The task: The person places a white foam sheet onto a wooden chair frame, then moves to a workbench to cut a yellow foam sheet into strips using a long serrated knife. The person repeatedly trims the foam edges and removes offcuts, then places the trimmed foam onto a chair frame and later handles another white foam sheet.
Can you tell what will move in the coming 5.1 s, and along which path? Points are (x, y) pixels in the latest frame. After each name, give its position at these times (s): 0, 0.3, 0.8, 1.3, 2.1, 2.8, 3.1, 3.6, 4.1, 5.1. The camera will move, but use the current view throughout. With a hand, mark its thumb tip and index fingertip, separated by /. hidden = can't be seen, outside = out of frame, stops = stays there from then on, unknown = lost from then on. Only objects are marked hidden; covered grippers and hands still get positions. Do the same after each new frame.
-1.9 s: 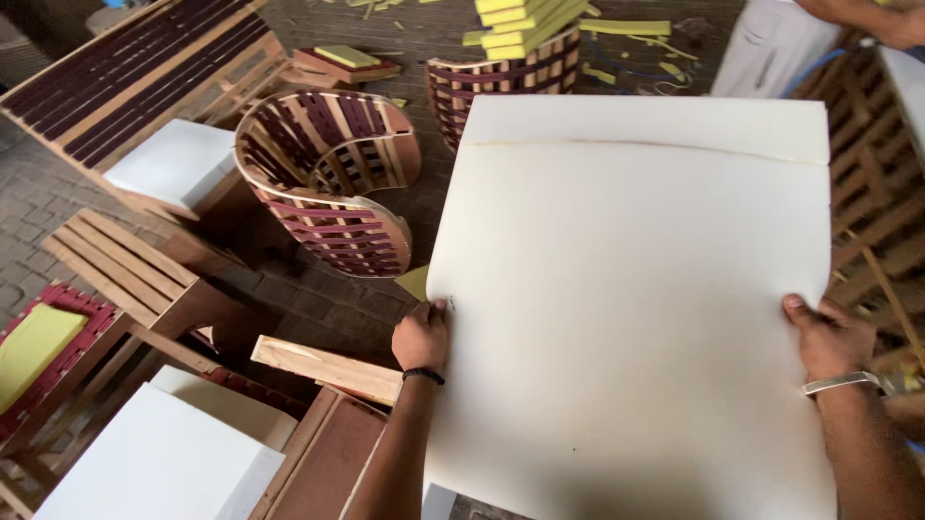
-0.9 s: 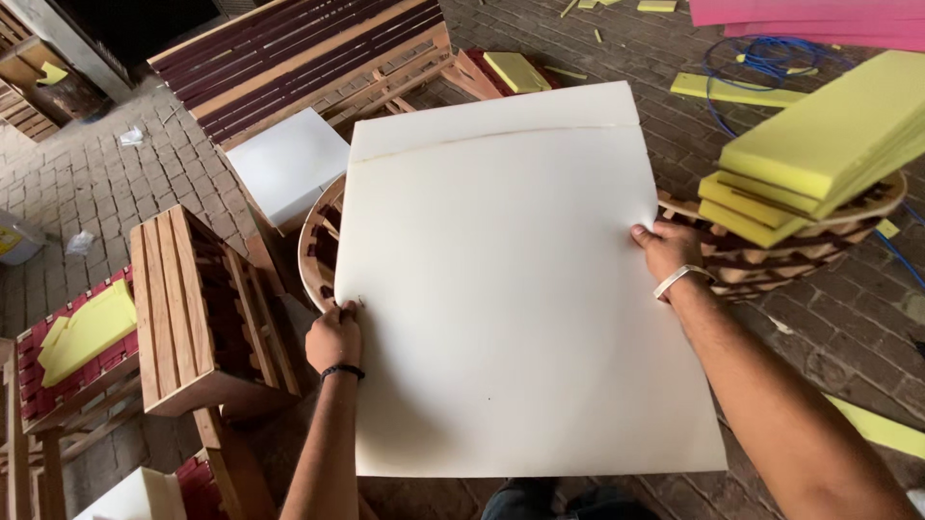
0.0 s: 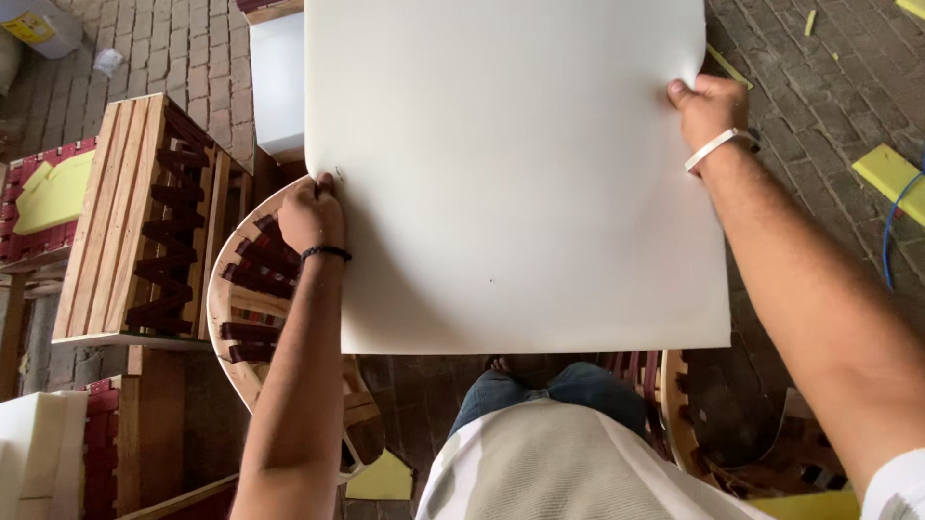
large white foam sheet: (513, 137) (485, 88) (473, 113) (462, 115) (424, 108) (428, 95) (433, 92) (435, 64) outside outside
left hand: (324, 173)/(327, 204) (314, 147)/(321, 172) (324, 152)/(331, 176) (335, 156)/(343, 176) (340, 160)/(349, 174) (362, 148)/(365, 160) (362, 149)/(367, 157) (383, 139)/(352, 153) (434, 202)/(426, 212) (383, 69)/(377, 72)
right hand: (670, 83)/(667, 85) (609, 12)/(610, 9) (574, 56)/(575, 60) (548, 63)/(554, 68) (490, 65)/(496, 67) (485, 58)/(492, 61) (491, 61)/(502, 57) (422, 114)/(416, 98) (455, 112)/(452, 108) outside/(445, 5)

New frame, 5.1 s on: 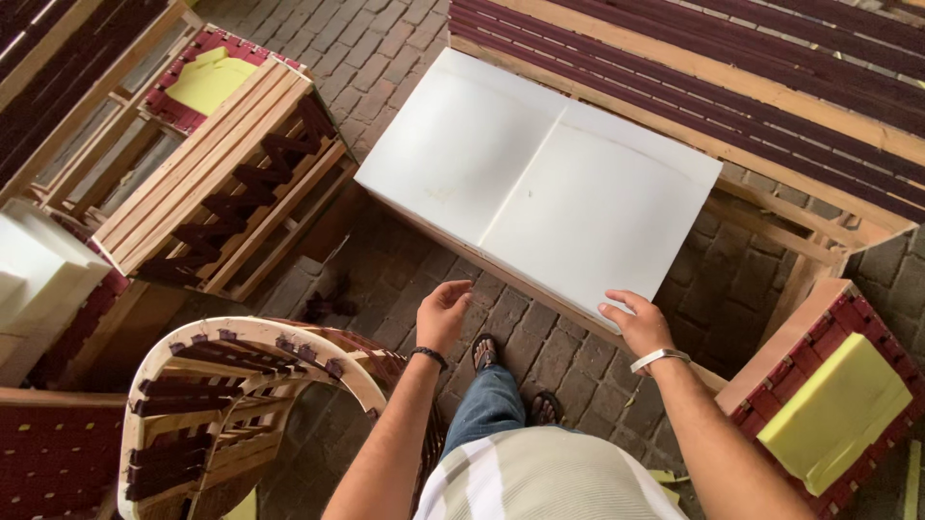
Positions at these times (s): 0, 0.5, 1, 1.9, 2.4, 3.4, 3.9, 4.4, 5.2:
red-webbed wooden seat frame with yellow foam padding: (58, 455) (58, 455) (58, 455) (58, 455) (58, 455) (58, 455) (58, 455) outside outside
left hand: (468, 294)/(468, 283) (535, 200)/(527, 189) (582, 165)/(567, 165) (509, 450)/(508, 439) outside outside outside outside outside
right hand: (602, 307)/(607, 292) (624, 171)/(615, 162) (600, 159)/(577, 148) (541, 462)/(500, 460) outside outside outside outside outside

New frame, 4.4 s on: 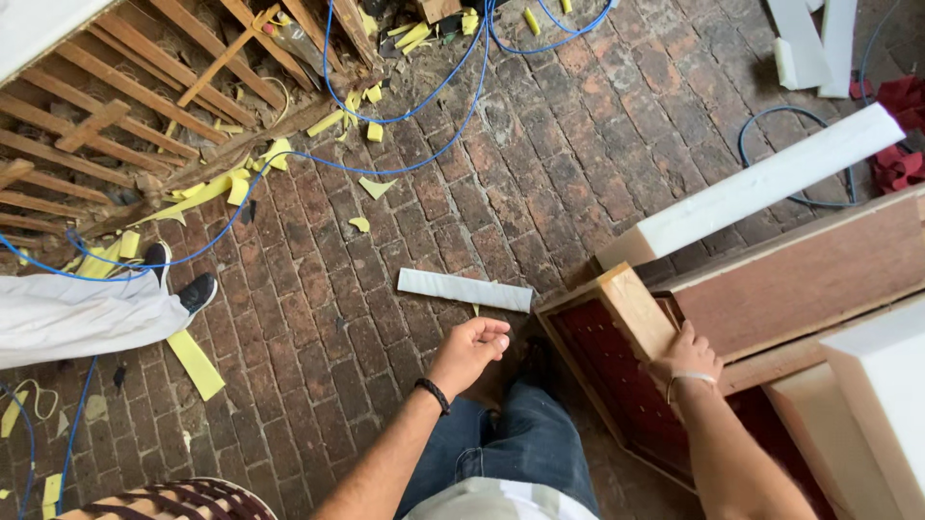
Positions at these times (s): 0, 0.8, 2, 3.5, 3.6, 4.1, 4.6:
red-webbed wooden seat frame with yellow foam padding: (643, 383) (623, 184) outside outside outside stops
left hand: (505, 338)/(507, 327) (506, 230)/(513, 221) outside outside outside outside outside
right hand: (638, 369)/(690, 323) (686, 241)/(793, 223) outside outside outside outside outside

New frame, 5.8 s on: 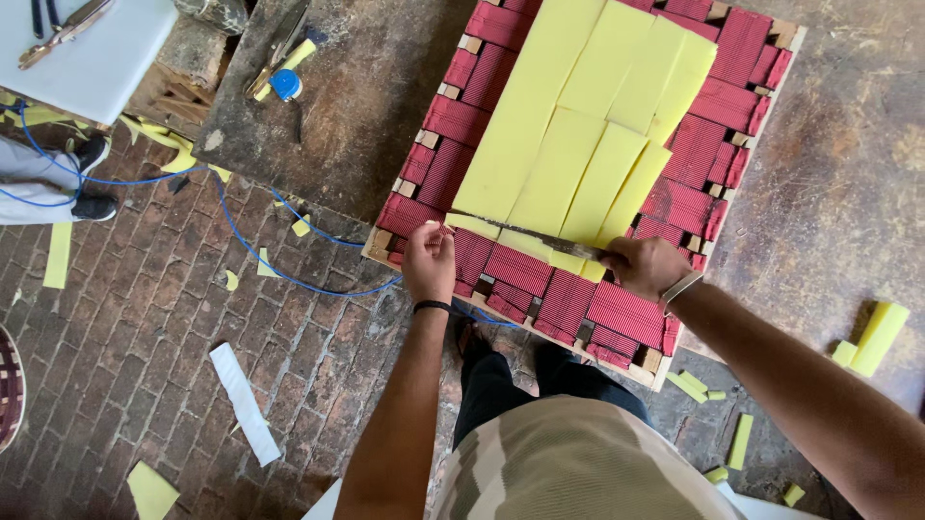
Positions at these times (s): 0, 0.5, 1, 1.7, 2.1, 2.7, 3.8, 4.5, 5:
long serrated knife blade: (535, 237) (630, 282) (642, 286) (562, 184) (545, 183) (482, 157) outside outside outside
short yellow foam sliver: (473, 225) (510, 241) (546, 257) (494, 241) (464, 242) (339, 245) hidden hidden hidden
left hand: (449, 234)/(438, 225) (504, 247)/(497, 221) (522, 256)/(523, 256) (485, 238)/(492, 227) (464, 246)/(455, 236) (457, 177)/(461, 165) (503, 80)/(497, 29) (510, 87)/(504, 45) (511, 86)/(505, 40)
right hand: (607, 260)/(604, 253) (707, 319)/(703, 316) (716, 320)/(713, 315) (594, 257)/(587, 256) (589, 259)/(582, 271) (558, 247)/(546, 266) (573, 52)/(566, 64) (576, 28)/(592, 12) (566, 56)/(578, 39)

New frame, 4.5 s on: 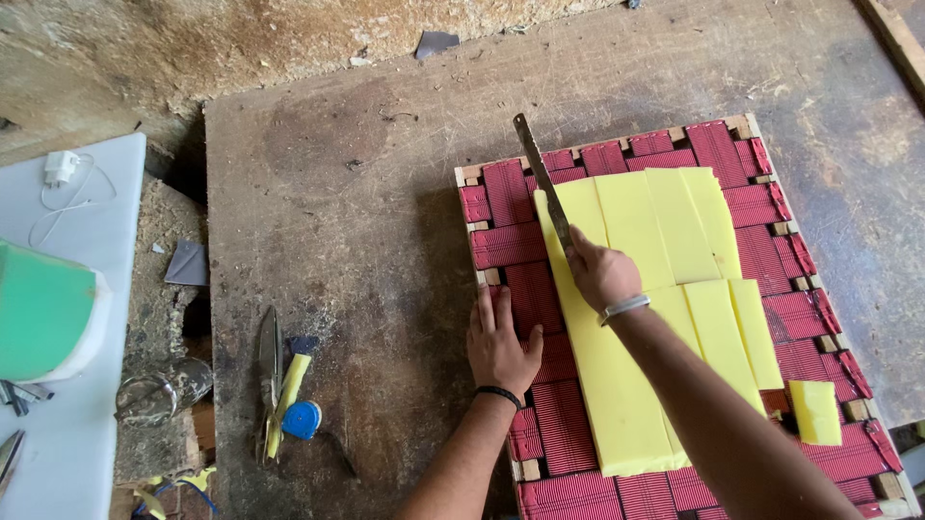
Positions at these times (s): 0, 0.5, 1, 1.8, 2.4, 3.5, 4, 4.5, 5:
long serrated knife blade: (545, 185) (552, 210) (549, 228) (618, 429) (609, 456) (844, 334) (693, 285) (475, 369) (374, 346)
small yellow foam block: (815, 412) (815, 412) (815, 412) (815, 412) (815, 412) (838, 418) (661, 397) (627, 410) (627, 410)
long thin yellow foam strip: hidden hidden (562, 299) (562, 299) (520, 289) (665, 488) stops
left hand: (536, 326)/(502, 289) (539, 326)/(504, 287) (538, 329)/(503, 292) (532, 340)/(501, 308) (576, 396)/(537, 369) (751, 455)/(746, 435) (677, 416)/(642, 388) (419, 453)/(401, 442) (213, 429)/(144, 434)
right hand: (567, 245)/(569, 222) (575, 274)/(573, 252) (583, 304)/(581, 280) (632, 477)/(628, 444) outside (821, 435)/(834, 434) (711, 404)/(693, 396) (537, 467)/(534, 430) (381, 419)/(398, 395)

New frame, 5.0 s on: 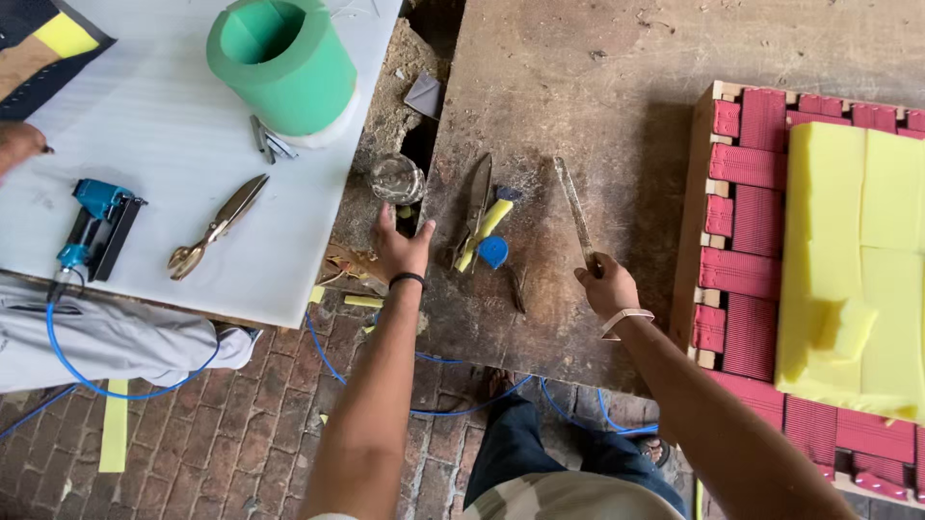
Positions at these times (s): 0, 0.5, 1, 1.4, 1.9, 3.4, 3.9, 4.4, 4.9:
long serrated knife blade: (577, 217) (576, 239) (577, 256) (575, 255) (583, 238) stops
metal glue spray gun with cup: (397, 185) (398, 177) (405, 188) (397, 117) (674, 287) outside outside (555, 241) (402, 173)
small yellow foam block: (846, 329) (846, 329) (846, 329) (846, 329) (846, 329) (820, 348) (776, 369) (513, 374) (398, 407)
left hand: (433, 224)/(382, 204) (420, 188)/(372, 159) (421, 203)/(379, 167) (412, 143)/(371, 66) (736, 295)/(694, 208) (797, 360)/(828, 339) (766, 356)/(769, 358) (495, 345)/(498, 354) (377, 392)/(388, 391)
right hand: (578, 272)/(591, 262) (585, 311)/(596, 294) (565, 340)/(592, 305) (550, 334)/(585, 305) (605, 377)/(692, 328) outside outside (544, 320)/(547, 288) (417, 240)/(446, 219)

